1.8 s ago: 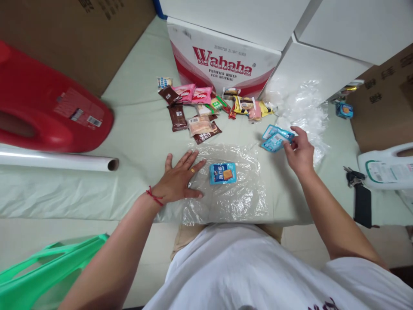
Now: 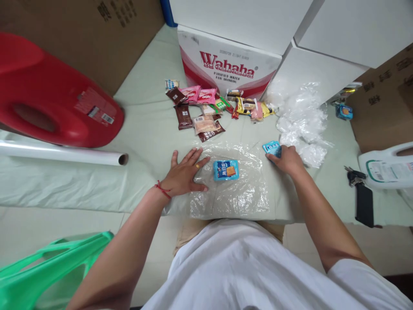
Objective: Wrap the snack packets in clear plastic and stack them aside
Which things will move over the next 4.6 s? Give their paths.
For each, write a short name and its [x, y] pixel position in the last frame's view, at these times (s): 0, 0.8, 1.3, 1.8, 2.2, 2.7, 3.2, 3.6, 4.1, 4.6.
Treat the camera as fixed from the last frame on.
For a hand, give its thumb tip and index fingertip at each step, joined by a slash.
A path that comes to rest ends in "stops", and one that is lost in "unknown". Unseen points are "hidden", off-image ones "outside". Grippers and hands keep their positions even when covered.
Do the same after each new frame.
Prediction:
light blue snack packet: [272, 149] [270, 151] [234, 166] [220, 166] [218, 168] [221, 169] [233, 171] stops
clear plastic wrap sheet: [229, 181] [229, 181] [229, 181] [229, 181] [229, 181] [229, 181] [229, 181] [228, 180] [228, 167] [226, 163]
right hand: [267, 154]/[279, 151] [266, 161]/[276, 153] [236, 179]/[234, 163] [223, 182]/[212, 167] [219, 180]/[214, 176] [223, 181]/[217, 178] [253, 188]/[246, 186] [261, 213]/[253, 209] [264, 169]/[261, 170] [251, 156]/[251, 158]

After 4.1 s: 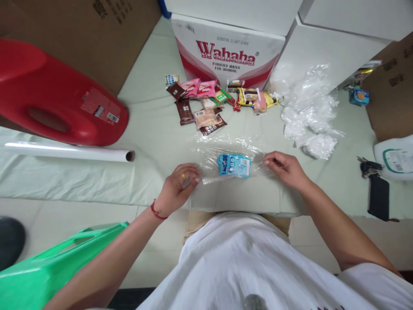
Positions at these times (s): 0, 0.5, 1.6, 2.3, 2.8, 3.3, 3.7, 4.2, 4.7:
left hand: [197, 178]/[198, 182] [218, 182]/[224, 176] [232, 169]/[236, 161] [174, 147]/[180, 146] [207, 165]/[198, 167] [233, 169]/[235, 163] [233, 175]/[237, 161] [234, 176]/[238, 166] [215, 167]/[222, 162]
right hand: [266, 161]/[263, 163] [253, 149]/[254, 151] [236, 157]/[232, 157] [238, 176]/[224, 176] [238, 185]/[226, 179] [255, 171]/[247, 172] [254, 160]/[256, 163] [243, 157]/[245, 161] [222, 180]/[222, 163]

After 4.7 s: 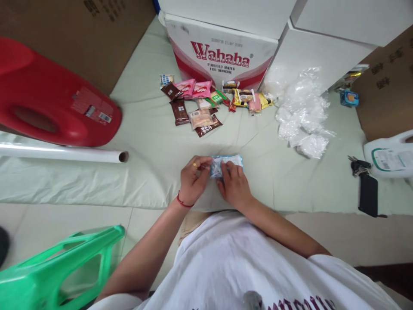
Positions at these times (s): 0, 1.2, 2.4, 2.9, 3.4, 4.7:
light blue snack packet: [226, 165] [255, 168] hidden [345, 102] stops
clear plastic wrap sheet: [226, 165] [255, 168] hidden [345, 102] stops
white paper cup with blue print: hidden [157, 47] [157, 47] [157, 47] [145, 36] [305, 78]
crumpled clear plastic bundle: hidden [151, 34] [151, 34] [151, 34] [136, 24] hidden
left hand: [211, 167]/[217, 162] [246, 171]/[249, 169] [192, 181]/[196, 176] [173, 109]/[171, 104] [156, 59]/[154, 59] [245, 153]/[249, 155]
right hand: [219, 180]/[218, 163] [254, 170]/[251, 166] unknown

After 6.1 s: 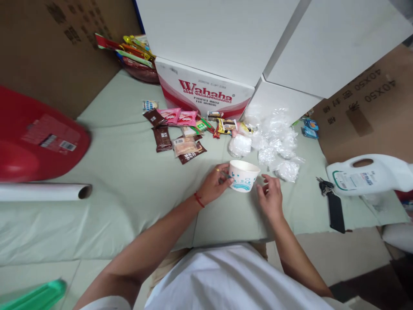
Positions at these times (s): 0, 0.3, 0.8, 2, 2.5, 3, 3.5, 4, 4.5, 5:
white paper cup with blue print: [243, 176] [252, 170] hidden [313, 132] [305, 121] [332, 106] [314, 117] stops
translucent red bowl: [140, 69] [140, 69] [140, 69] [140, 69] [140, 69] [140, 69] [140, 69] [140, 69] [134, 72] [122, 95]
bunch of assorted snack packets: [132, 49] [132, 49] [132, 49] [132, 49] [132, 49] [132, 49] [132, 49] [132, 49] [129, 53] [113, 74]
left hand: [233, 180]/[230, 167] [233, 188]/[236, 178] [232, 188]/[237, 178] [231, 185]/[233, 189] [231, 184]/[233, 189] [230, 185]/[232, 190] [220, 173]/[224, 177] [148, 89]/[145, 75] [151, 87]/[143, 74] [140, 115]/[142, 116]
right hand: [255, 185]/[256, 177] [258, 195]/[254, 183] unknown

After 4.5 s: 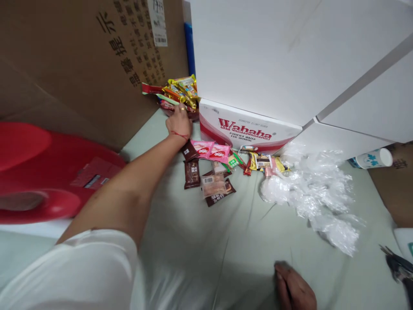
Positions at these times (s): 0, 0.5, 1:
translucent red bowl: [179, 107] [166, 133] [237, 199]
bunch of assorted snack packets: [179, 92] [163, 119] [252, 182]
left hand: [191, 120]/[186, 108] [178, 153]/[179, 152] [208, 246]/[189, 241]

